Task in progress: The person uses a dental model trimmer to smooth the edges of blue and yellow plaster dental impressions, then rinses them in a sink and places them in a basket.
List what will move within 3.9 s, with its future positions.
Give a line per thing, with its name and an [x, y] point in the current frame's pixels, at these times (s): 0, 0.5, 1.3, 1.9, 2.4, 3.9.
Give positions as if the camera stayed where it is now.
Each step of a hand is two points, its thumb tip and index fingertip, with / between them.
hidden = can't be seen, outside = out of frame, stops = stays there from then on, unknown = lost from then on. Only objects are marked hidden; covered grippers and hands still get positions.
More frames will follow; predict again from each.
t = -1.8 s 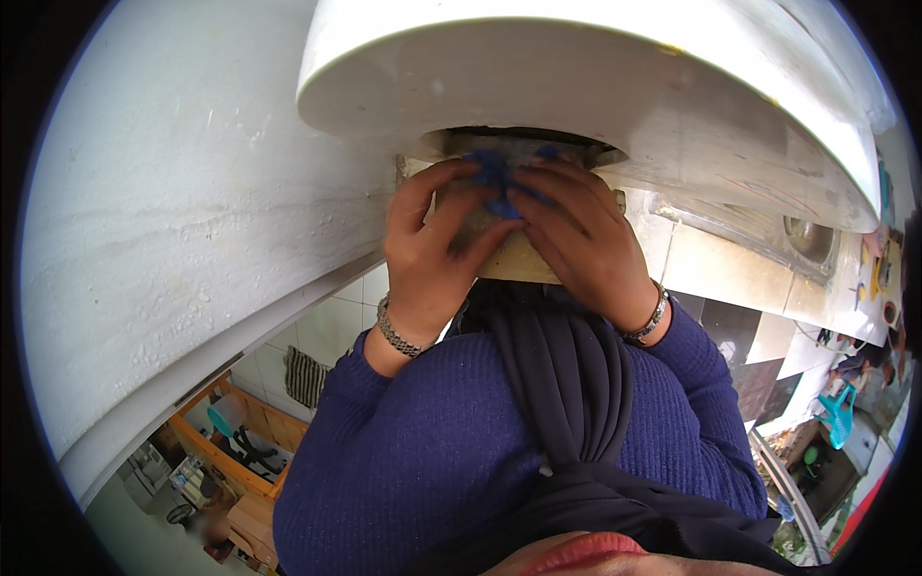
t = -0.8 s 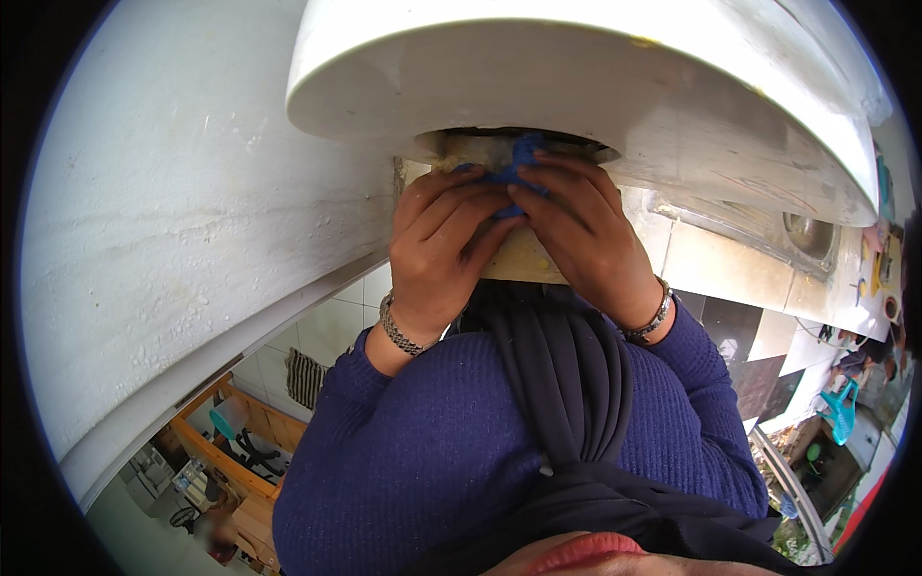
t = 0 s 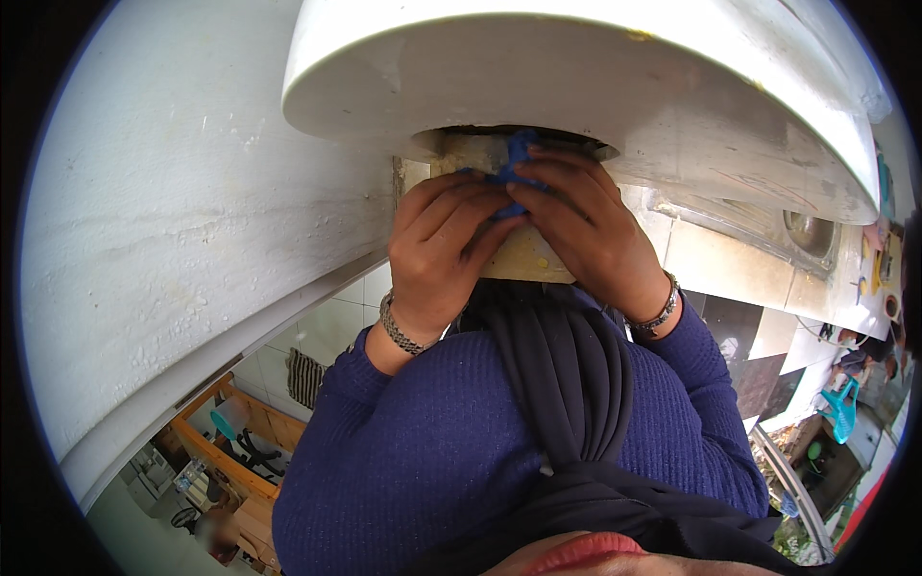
left hand: [508, 218]/[503, 196] [511, 225]/[510, 204] [517, 220]/[512, 198] [518, 219]/[513, 197] [506, 219]/[505, 198] [479, 209]/[483, 187]
right hand: [540, 223]/[519, 190] [557, 223]/[524, 188] [552, 217]/[525, 181] [558, 212]/[521, 173] [544, 216]/[520, 183] [531, 225]/[509, 192]

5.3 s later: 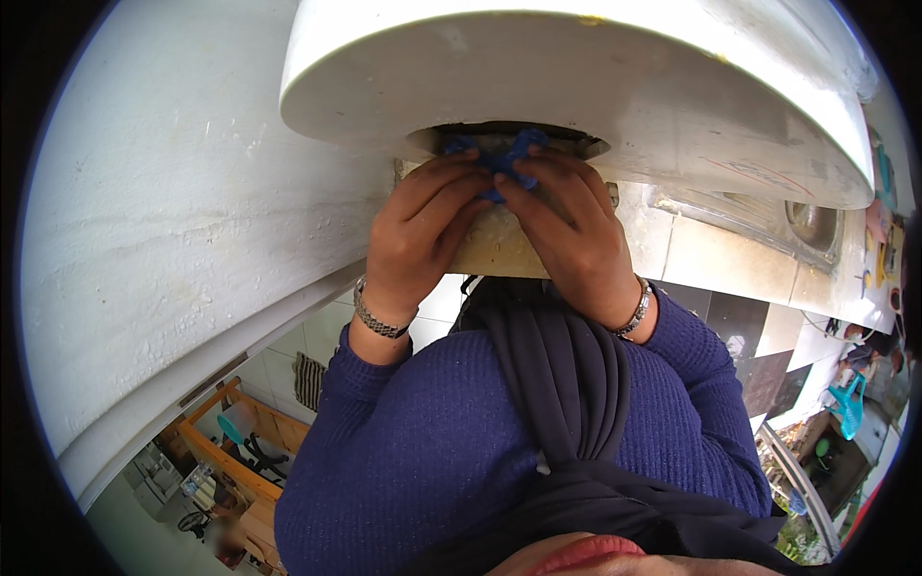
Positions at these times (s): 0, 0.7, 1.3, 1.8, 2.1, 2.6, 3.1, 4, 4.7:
blue plaster dental cast: [497, 163] [500, 162] [501, 162] [501, 162] [497, 168] [567, 245] [768, 268] [802, 231] [785, 216]
right hand: [532, 216]/[508, 181] [535, 212]/[506, 180] [533, 210]/[505, 175] [534, 213]/[505, 180] [529, 220]/[510, 187] [595, 241]/[592, 211] [793, 267]/[792, 249] [809, 248]/[806, 253] unknown

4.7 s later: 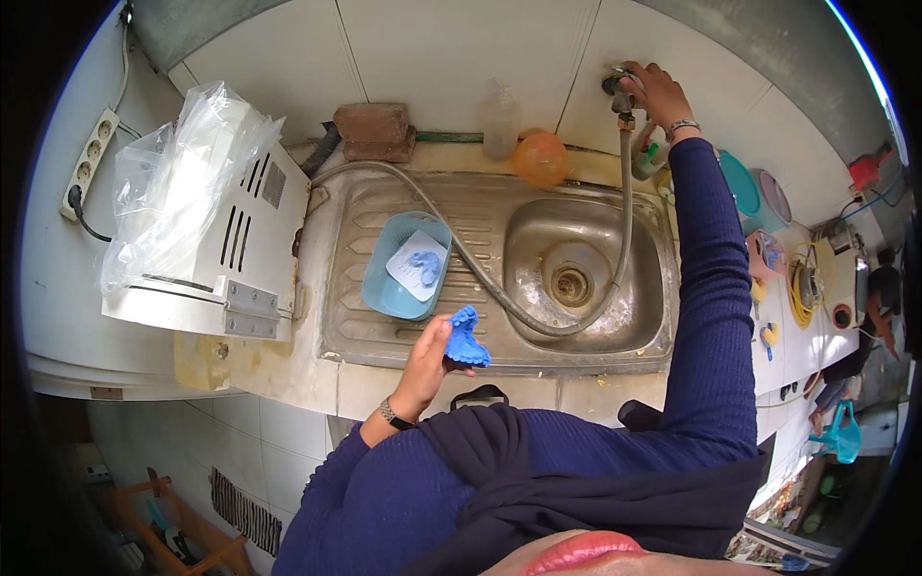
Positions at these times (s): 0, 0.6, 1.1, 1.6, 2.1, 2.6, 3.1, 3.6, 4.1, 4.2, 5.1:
blue plaster dental cast: [464, 338] [461, 324] [475, 306] [507, 311] [542, 314] [502, 332] [459, 365] [434, 355] [457, 376] [449, 379] [386, 410]
grey water hose: [501, 298] [501, 298] [501, 298] [501, 298] [501, 298] [501, 298] [501, 298] [501, 298] [495, 299] [494, 302] [484, 289]
left hand: [441, 322]/[464, 320] [434, 303]/[464, 301] [451, 291]/[469, 282] [495, 317]/[494, 300] [498, 324]/[504, 300] [476, 327]/[491, 302] [451, 336]/[475, 331] [421, 331]/[441, 334] [437, 358]/[455, 355] [431, 363]/[448, 359] [363, 402]/[380, 394]
right hand: [625, 79]/[630, 66] [619, 67]/[626, 58] [518, 272]/[511, 263] [509, 314]/[509, 303] [561, 310]/[564, 305] [518, 329]/[521, 329] [474, 358]/[473, 357] [598, 201]/[608, 195] [596, 132]/[603, 156] [595, 130]/[600, 153] [581, 186]/[595, 181]

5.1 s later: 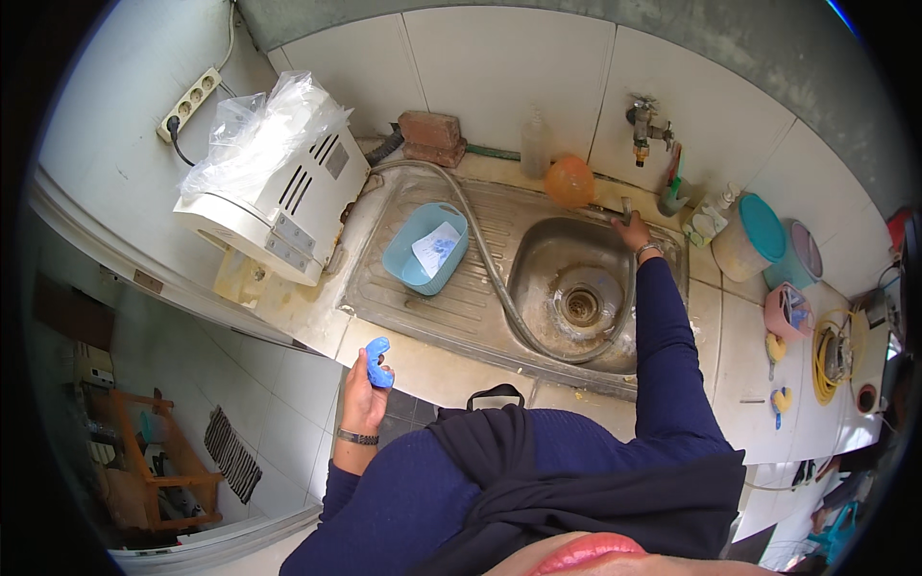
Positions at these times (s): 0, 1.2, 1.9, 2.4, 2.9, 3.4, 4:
blue plaster dental cast: [376, 363] [250, 367] [262, 360] [260, 368] [252, 385] stops
left hand: [358, 349]/[375, 348] [238, 360]/[249, 357] [253, 354]/[262, 352] [250, 363]/[259, 361] [242, 383]/[252, 381] stops
right hand: [612, 218]/[629, 216] [217, 147]/[226, 151] [248, 192]/[260, 192] [277, 185]/[295, 180] [273, 178]/[290, 171] [278, 173]/[294, 168] [266, 176]/[280, 171]

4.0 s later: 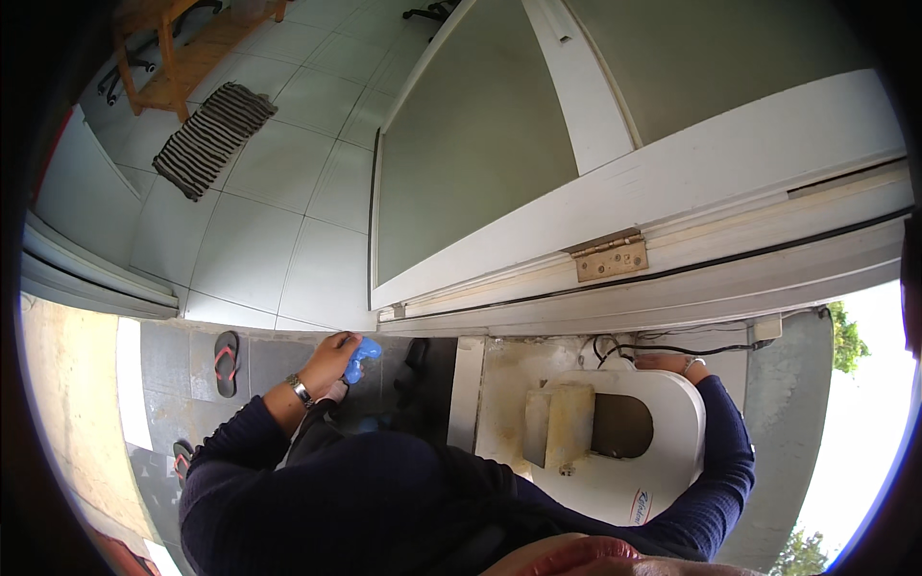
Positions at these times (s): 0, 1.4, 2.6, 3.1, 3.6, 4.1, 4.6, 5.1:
blue plaster dental cast: [362, 357] outside outside outside outside outside outside outside
left hand: [359, 334]/[365, 344] outside outside outside outside outside outside outside
right hand: [642, 367]/[637, 365] outside outside/[588, 573] outside outside outside outside outside

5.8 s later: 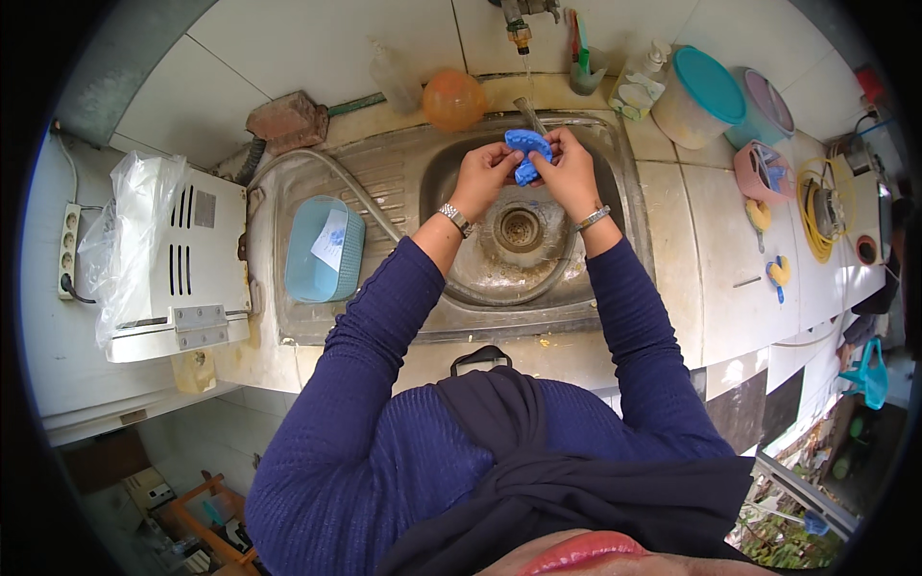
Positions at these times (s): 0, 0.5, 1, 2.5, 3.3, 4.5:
blue plaster dental cast: [529, 153] [540, 151] [548, 142] [546, 142] [544, 141] [559, 124]
left hand: [518, 153]/[524, 158] [534, 151]/[541, 151] [535, 144]/[542, 144] [534, 136]/[538, 141] [531, 133]/[534, 141] [544, 114]/[546, 114]
right hand: [530, 154]/[540, 144] [541, 153]/[550, 144] [547, 142]/[557, 133] [549, 142]/[557, 133] [548, 141]/[556, 134] [562, 123]/[571, 118]

